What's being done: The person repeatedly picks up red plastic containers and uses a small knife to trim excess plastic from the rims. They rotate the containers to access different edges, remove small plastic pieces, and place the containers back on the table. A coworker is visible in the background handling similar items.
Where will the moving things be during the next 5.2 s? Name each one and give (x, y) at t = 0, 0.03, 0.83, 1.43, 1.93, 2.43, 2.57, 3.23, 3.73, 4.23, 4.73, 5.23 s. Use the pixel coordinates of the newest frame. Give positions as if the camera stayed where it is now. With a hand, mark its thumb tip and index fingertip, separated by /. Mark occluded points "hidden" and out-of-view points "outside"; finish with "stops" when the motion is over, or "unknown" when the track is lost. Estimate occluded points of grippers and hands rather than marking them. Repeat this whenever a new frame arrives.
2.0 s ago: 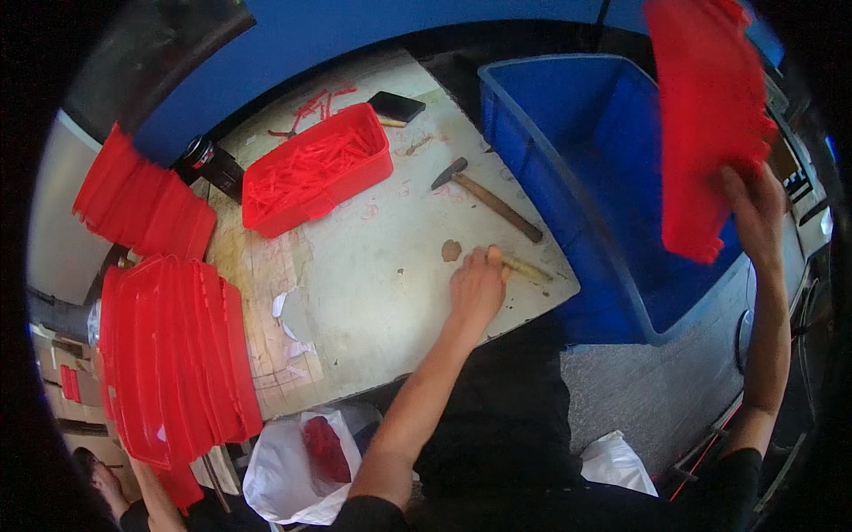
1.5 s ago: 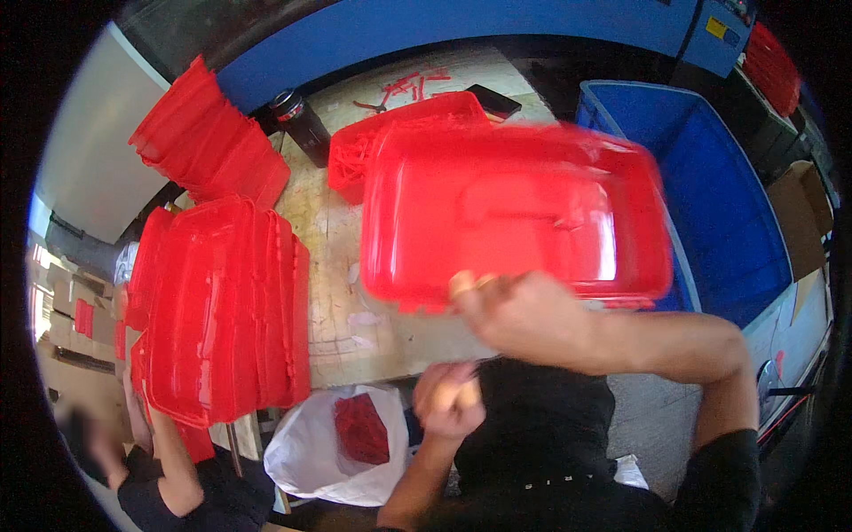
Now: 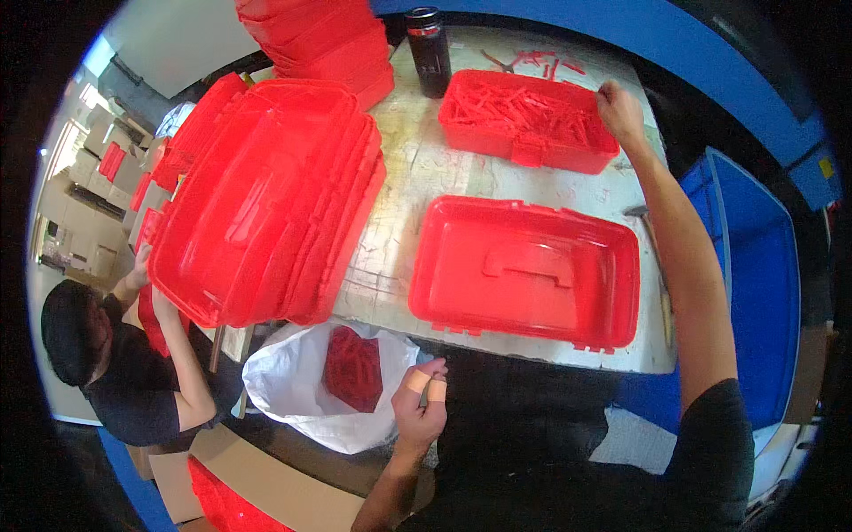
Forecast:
red plastic toolbox lid: (524, 273) (524, 273) (524, 273) (524, 273) (513, 301) (532, 345) (534, 342) (533, 351) (536, 348) (537, 351) (537, 349) (540, 337)
small red plastic strip: hidden hidden (605, 328) (656, 365) (650, 329) (559, 264) (555, 261) (550, 269) (551, 266) hidden hidden hidden
left hand: (440, 372)/(443, 355) (443, 377)/(445, 360) (589, 326)/(605, 291) (637, 377)/(674, 343) (587, 246)/(587, 235) (522, 248)/(520, 234) (527, 251)/(530, 234) (535, 267)/(531, 245) (539, 263)/(526, 249) (533, 255)/(522, 245) (537, 248)/(526, 240) (547, 255)/(542, 237)
right hand: (591, 100)/(595, 100) (594, 98)/(599, 98) (607, 316)/(607, 314) (646, 371)/(660, 360) (647, 338)/(646, 326) (571, 276)/(576, 273) (562, 263)/(565, 270) (563, 272)/(570, 268) (559, 268)/(570, 269) (558, 260)/(564, 265) (557, 260)/(563, 261) (571, 250)/(577, 250)

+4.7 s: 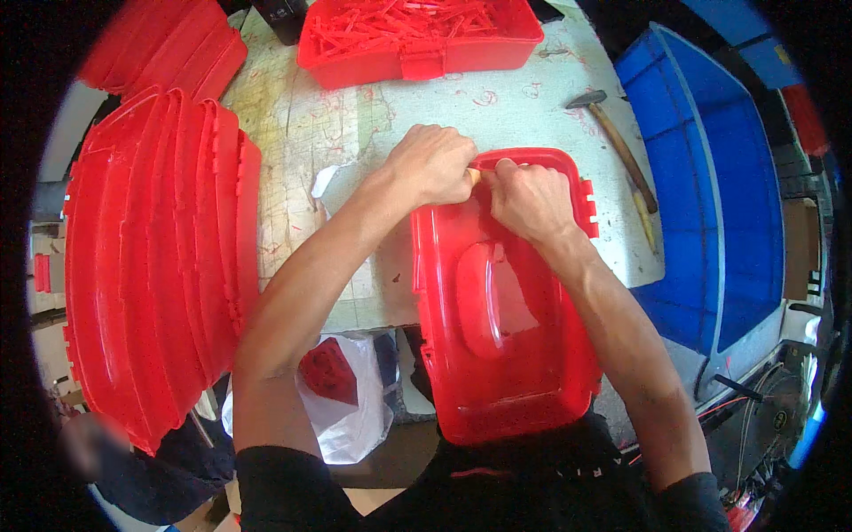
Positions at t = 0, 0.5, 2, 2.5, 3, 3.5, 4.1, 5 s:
red plastic toolbox lid: (505, 298) (502, 285) (552, 245) (481, 239) (494, 291) (487, 287) (490, 288) (493, 291)
small red plastic strip: hidden hidden (649, 237) (689, 264) (480, 174) (501, 179) (500, 178) hidden
left hand: (468, 177)/(450, 170) (483, 184)/(470, 160) (621, 251)/(629, 235) (561, 183)/(560, 168) (455, 181)/(438, 159) (487, 193)/(465, 169) (485, 186)/(457, 176) (467, 170)/(460, 168)
right hand: (498, 184)/(505, 183) (512, 168)/(519, 165) (648, 241)/(629, 215) (687, 267)/(676, 268) (513, 174)/(521, 169) (506, 175)/(526, 179) (516, 180)/(527, 184) (512, 171)/(518, 171)

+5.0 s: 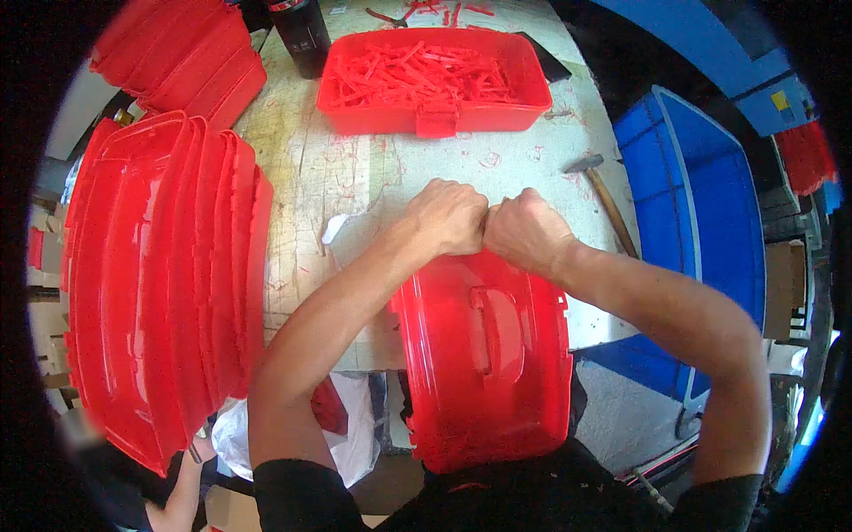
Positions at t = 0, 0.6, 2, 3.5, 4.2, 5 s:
red plastic toolbox lid: (485, 343) (482, 337) (470, 326) (468, 294) stops
small knife with yellowish handle: (628, 275) (628, 275) (628, 275) (604, 300) (582, 282) (580, 291)
left hand: (469, 230)/(462, 226) (471, 223)/(458, 214) (455, 189)/(473, 189) (512, 232)/(489, 213) (504, 229)/(482, 211) (504, 224)/(484, 206)
right hand: (510, 232)/(515, 233) (498, 220)/(505, 223) (403, 300)/(393, 283) (600, 310)/(606, 303) (581, 292)/(566, 299) (579, 298)/(569, 290)

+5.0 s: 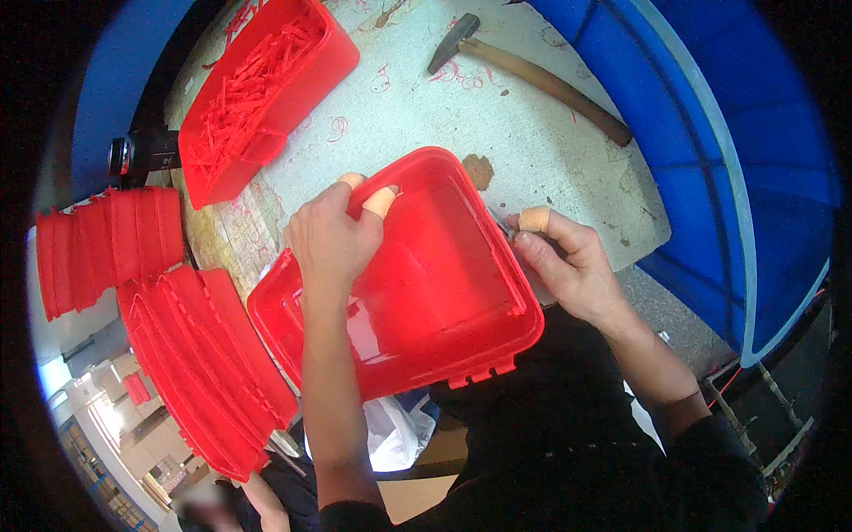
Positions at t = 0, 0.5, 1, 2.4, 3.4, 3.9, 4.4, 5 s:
red plastic toolbox lid: (399, 279) (400, 271) (405, 271) (411, 257) (392, 283) (401, 274) (402, 271) (400, 263)
small knife with yellowish handle: (511, 234) (554, 303) (519, 182) (609, 315) (562, 271) (535, 236) (534, 246) (555, 343)
left hand: (386, 191)/(358, 183) (385, 187)/(358, 181) (396, 183)/(369, 181) (390, 176)/(364, 168) (359, 272)/(307, 231) (426, 190)/(387, 177) (418, 183)/(380, 171) (412, 176)/(378, 163)
right hand: (521, 240)/(507, 231) (560, 312)/(551, 296) (534, 190)/(535, 181) (599, 327)/(612, 311) (566, 273)/(555, 284) (542, 233)/(531, 250) (538, 245)/(529, 264) (561, 346)/(558, 347)

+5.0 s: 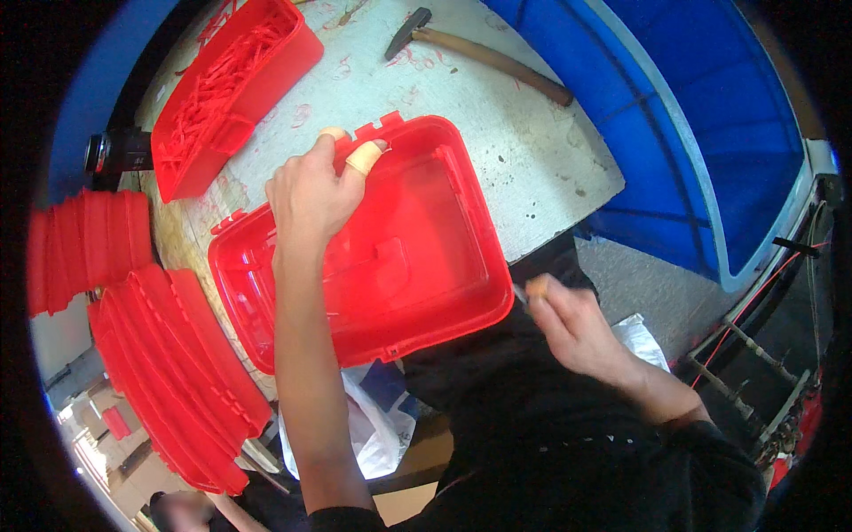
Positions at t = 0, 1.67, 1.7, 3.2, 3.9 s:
red plastic toolbox lid: (363, 249) (357, 255) (353, 256) (308, 201) (308, 201)
small knife with yellowish handle: (526, 299) (565, 204) (560, 184) (546, 124) (546, 124)
left hand: (371, 150)/(339, 143) (335, 180)/(328, 147) (313, 181)/(314, 147) (396, 361)/(381, 362) (304, 395)/(287, 390)
right hand: (532, 302)/(530, 305) (549, 227)/(552, 203) (551, 203)/(553, 176) (570, 303)/(550, 300) (486, 375)/(459, 372)

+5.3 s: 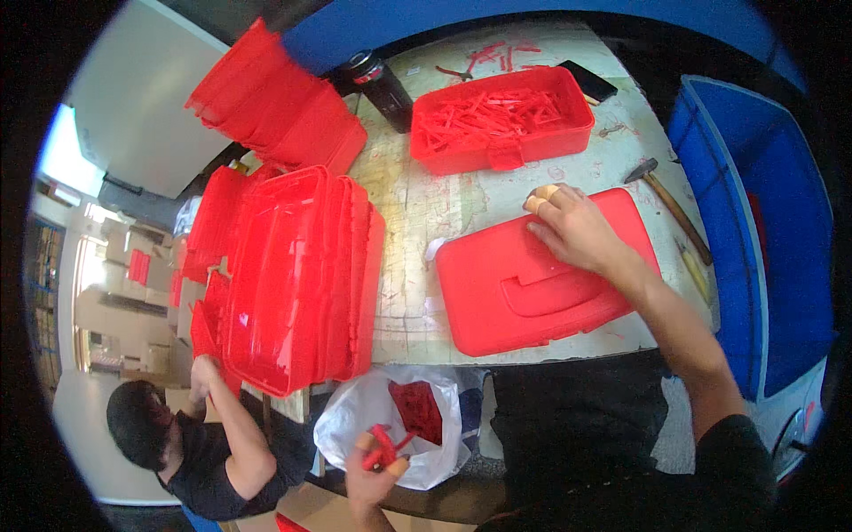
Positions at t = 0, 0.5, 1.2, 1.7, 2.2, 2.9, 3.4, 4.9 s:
red plastic toolbox lid: (546, 275) (563, 272) (550, 277) (571, 302) (562, 304) (559, 322) (556, 322) (563, 307)
red plastic carry handle: (382, 446) (617, 316) (635, 320) (607, 257) (566, 291) (591, 308) (588, 308) (590, 301)
red plastic carry handle: (395, 448) (421, 224) (418, 231) stops
left hand: (403, 457)/(381, 433) (405, 199)/(391, 195) (523, 222)/(516, 222) (523, 195)/(497, 175) (539, 204)/(530, 209) (553, 211)/(537, 220) (551, 213)/(539, 229) (548, 239)/(534, 228)
right hand: (533, 227)/(528, 206) (618, 333)/(616, 319) (631, 328)/(620, 325) (615, 262)/(601, 284) (566, 298)/(575, 295) (581, 304)/(584, 309) (579, 300)/(581, 307) (576, 292)/(580, 273)

